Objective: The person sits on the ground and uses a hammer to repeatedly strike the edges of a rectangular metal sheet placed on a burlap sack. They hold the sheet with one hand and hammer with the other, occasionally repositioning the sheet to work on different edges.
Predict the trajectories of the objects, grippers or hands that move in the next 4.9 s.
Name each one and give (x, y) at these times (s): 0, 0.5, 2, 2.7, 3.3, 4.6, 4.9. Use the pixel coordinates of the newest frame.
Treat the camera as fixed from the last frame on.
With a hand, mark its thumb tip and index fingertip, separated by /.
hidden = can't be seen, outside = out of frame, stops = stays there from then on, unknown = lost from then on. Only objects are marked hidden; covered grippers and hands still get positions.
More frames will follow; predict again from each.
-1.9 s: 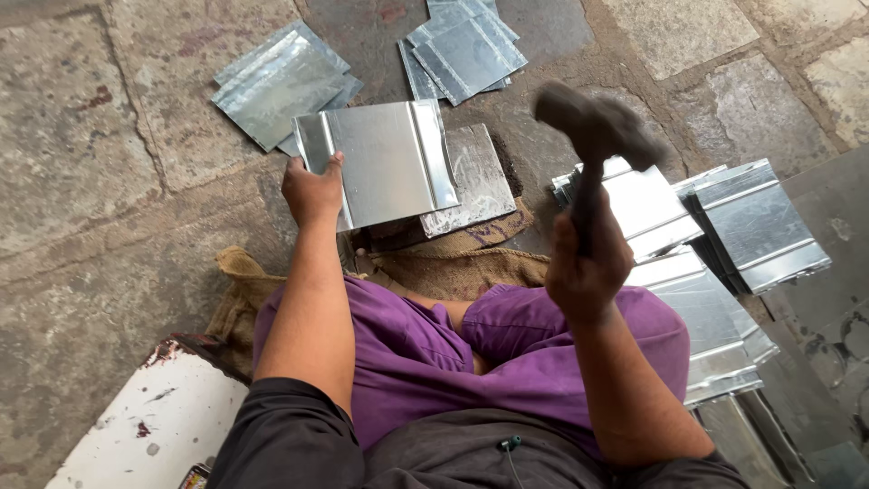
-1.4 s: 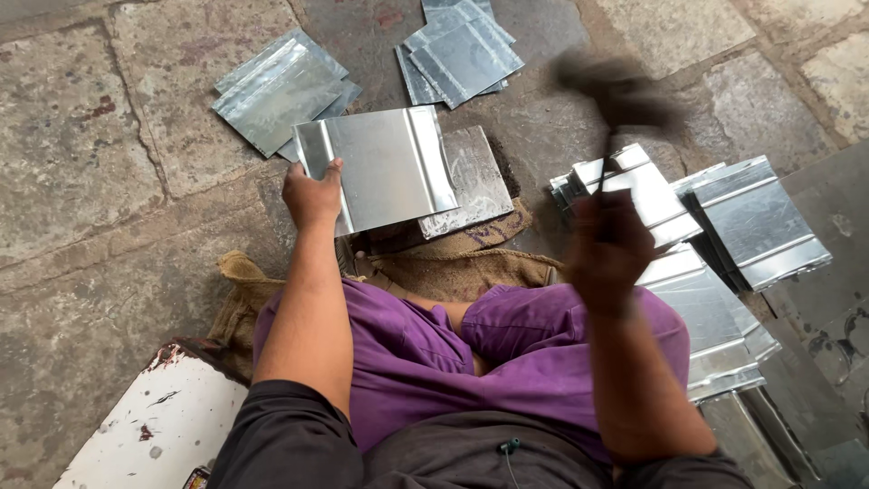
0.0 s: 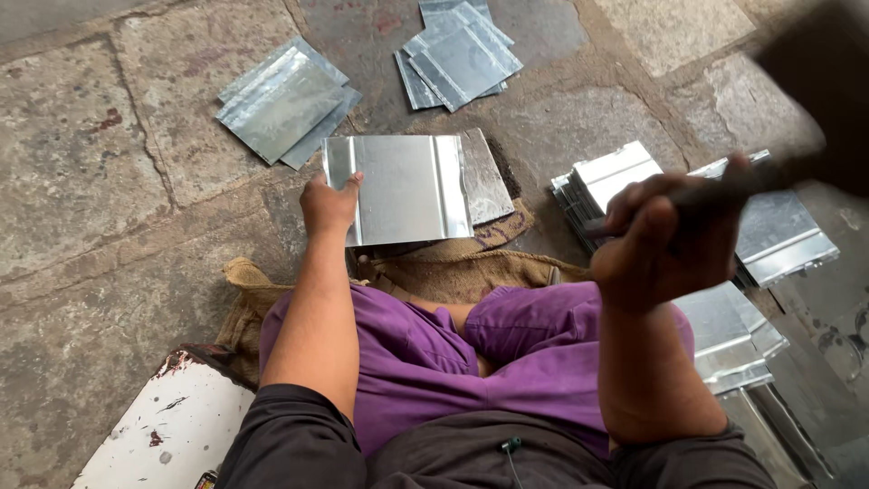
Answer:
claw hammer: (774, 170) (629, 107) (499, 164) (516, 157) (524, 175) (509, 218) (517, 225)
ribbed rectangular metal sheet: (398, 189) (396, 193) (382, 190) (379, 191) (377, 190) (376, 191) (350, 172)
left hand: (359, 175)/(341, 182) (359, 177)/(337, 190) (340, 177)/(317, 165) (337, 179)/(305, 167) (335, 180)/(314, 177) (309, 179)/(314, 194) (329, 161)/(340, 160)
right hand: (655, 217)/(685, 176) (599, 185)/(597, 185) (501, 193)/(508, 174) (519, 199)/(526, 179) (526, 225)/(529, 206) (513, 232)/(507, 238) (520, 227)/(506, 235)

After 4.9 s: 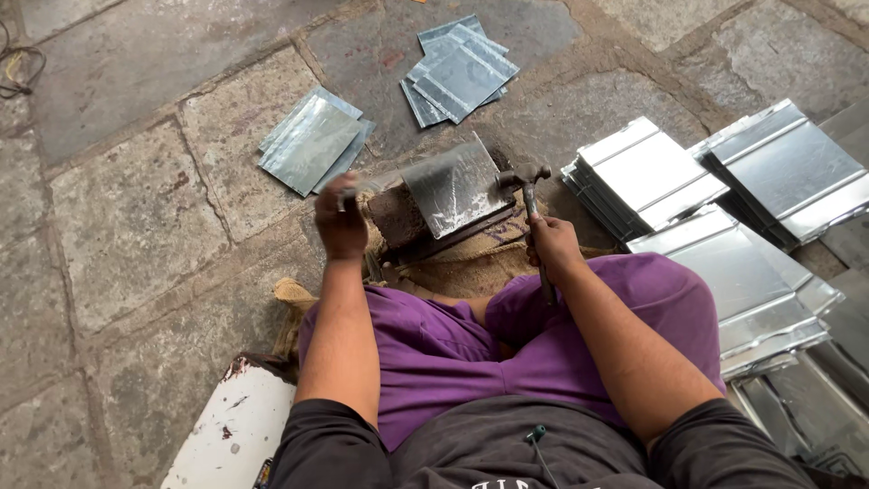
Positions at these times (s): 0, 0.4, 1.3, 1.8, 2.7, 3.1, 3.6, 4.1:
claw hammer: (532, 215) (536, 210) (545, 165) (526, 172) (567, 139) (508, 166) (513, 165) (502, 173)
ribbed rectangular metal sheet: (364, 193) (440, 189) (406, 191) stops
left hand: (344, 186)/(354, 184) (369, 203)/(366, 198) (369, 199)/(344, 195) stops
right hand: (535, 216)/(524, 227) (539, 211)/(529, 221) (536, 204)/(534, 189) (520, 215)/(522, 193) (541, 197)/(546, 185) (515, 200)/(521, 181) (517, 198)/(521, 176) (510, 199)/(513, 186)

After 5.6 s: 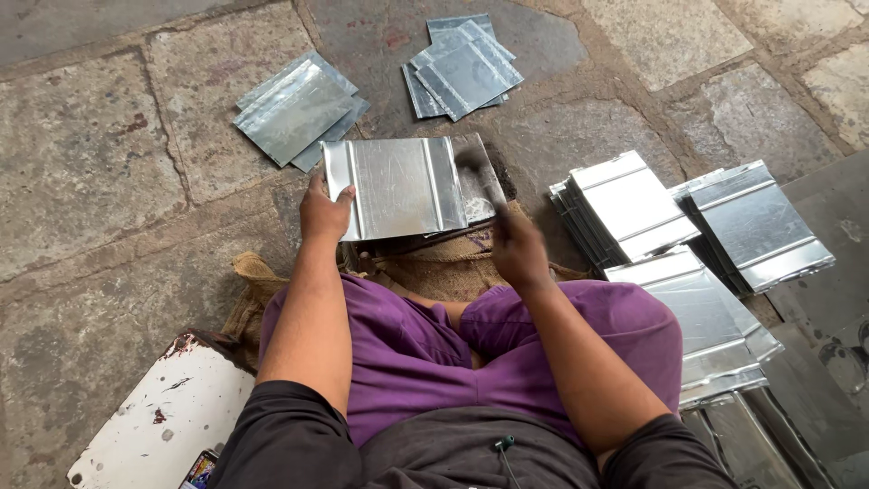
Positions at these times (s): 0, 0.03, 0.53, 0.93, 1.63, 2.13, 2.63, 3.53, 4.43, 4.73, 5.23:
claw hammer: (489, 187) (479, 197) (491, 179) (571, 141) (475, 189) (503, 171) (535, 160) (531, 117) (492, 159) stops
ribbed rectangular metal sheet: (395, 189) (395, 188) (395, 189) (396, 191) (395, 194) (396, 195) (391, 197) (394, 204) stops
left hand: (352, 189)/(325, 173) (352, 189)/(325, 173) (351, 190)/(326, 177) (353, 190)/(325, 175) (350, 194)/(330, 182) (349, 196)/(333, 185) (346, 189)/(317, 183) (347, 193)/(320, 189) stops
right hand: (500, 215)/(508, 193) (493, 216)/(498, 195) (503, 212)/(508, 193) (544, 189)/(560, 163) (491, 207)/(498, 187) (500, 205)/(503, 181) (519, 198)/(524, 179) (524, 179)/(533, 155) (496, 192)/(496, 182) (494, 189)/(500, 166) (490, 195)/(493, 173)

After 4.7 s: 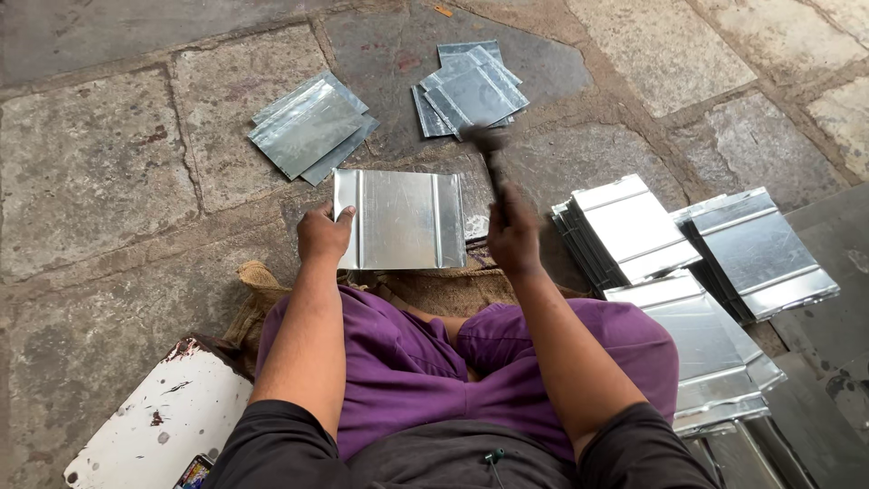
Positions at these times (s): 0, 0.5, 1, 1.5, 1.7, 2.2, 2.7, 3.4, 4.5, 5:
claw hammer: (494, 170) (492, 174) (481, 188) (492, 186) (533, 139) (477, 195) (617, 163) (494, 186) (728, 176) (710, 93)
ribbed rectangular metal sheet: (399, 220) (397, 220) (397, 222) (395, 210) (405, 231) (406, 230) (412, 226) stops
left hand: (352, 210)/(329, 206) (349, 210)/(326, 204) (349, 210)/(339, 217) (347, 203)/(336, 207) (360, 207)/(341, 201) (365, 206)/(337, 194) (369, 201)/(342, 191) (371, 200)/(348, 190) stops
right hand: (494, 205)/(500, 183) (490, 211)/(494, 190) (485, 218)/(492, 199) (498, 222)/(507, 206) (534, 197)/(540, 180) (494, 224)/(493, 209) (557, 194)/(563, 182) (513, 218)/(516, 200) (566, 196)/(593, 170) (616, 169)/(644, 144)

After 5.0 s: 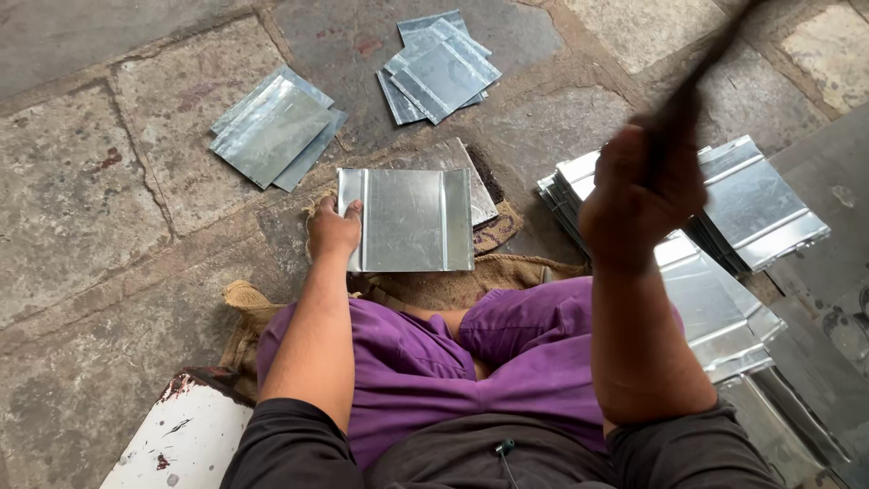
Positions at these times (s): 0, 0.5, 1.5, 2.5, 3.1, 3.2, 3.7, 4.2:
claw hammer: (706, 61) (540, 89) (473, 198) (765, 139) (758, 148) (645, 192) (722, 103) (571, 89)
right hand: (614, 149)/(640, 119) (536, 172)/(542, 155) (497, 228)/(500, 212) (584, 186)/(613, 150) (582, 181)/(582, 180) (523, 211)/(525, 205) (591, 188)/(622, 154) (539, 183)/(545, 178)

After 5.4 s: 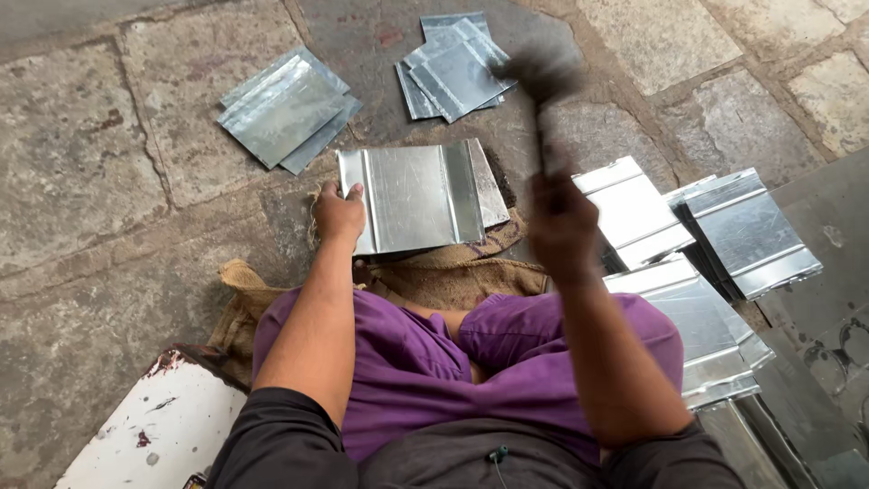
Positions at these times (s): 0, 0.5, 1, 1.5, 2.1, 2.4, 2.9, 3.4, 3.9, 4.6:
claw hammer: (543, 115) (495, 182) (487, 202) (762, 224) (762, 196) (516, 160) (487, 209) (575, 197) (790, 184) (675, 213)
ribbed rectangular metal sheet: (409, 198) (413, 198) (412, 192) (411, 191) (409, 187) (409, 185) (413, 185) (411, 186) (409, 184) (399, 178)
right hand: (533, 184)/(538, 186) (508, 214)/(512, 218) (496, 231)/(505, 212) (589, 210)/(602, 196) (620, 207)/(608, 200) (518, 212)/(518, 206) (501, 239)/(501, 232) (548, 231)/(547, 227) (656, 219)/(663, 194) (573, 227)/(573, 218)

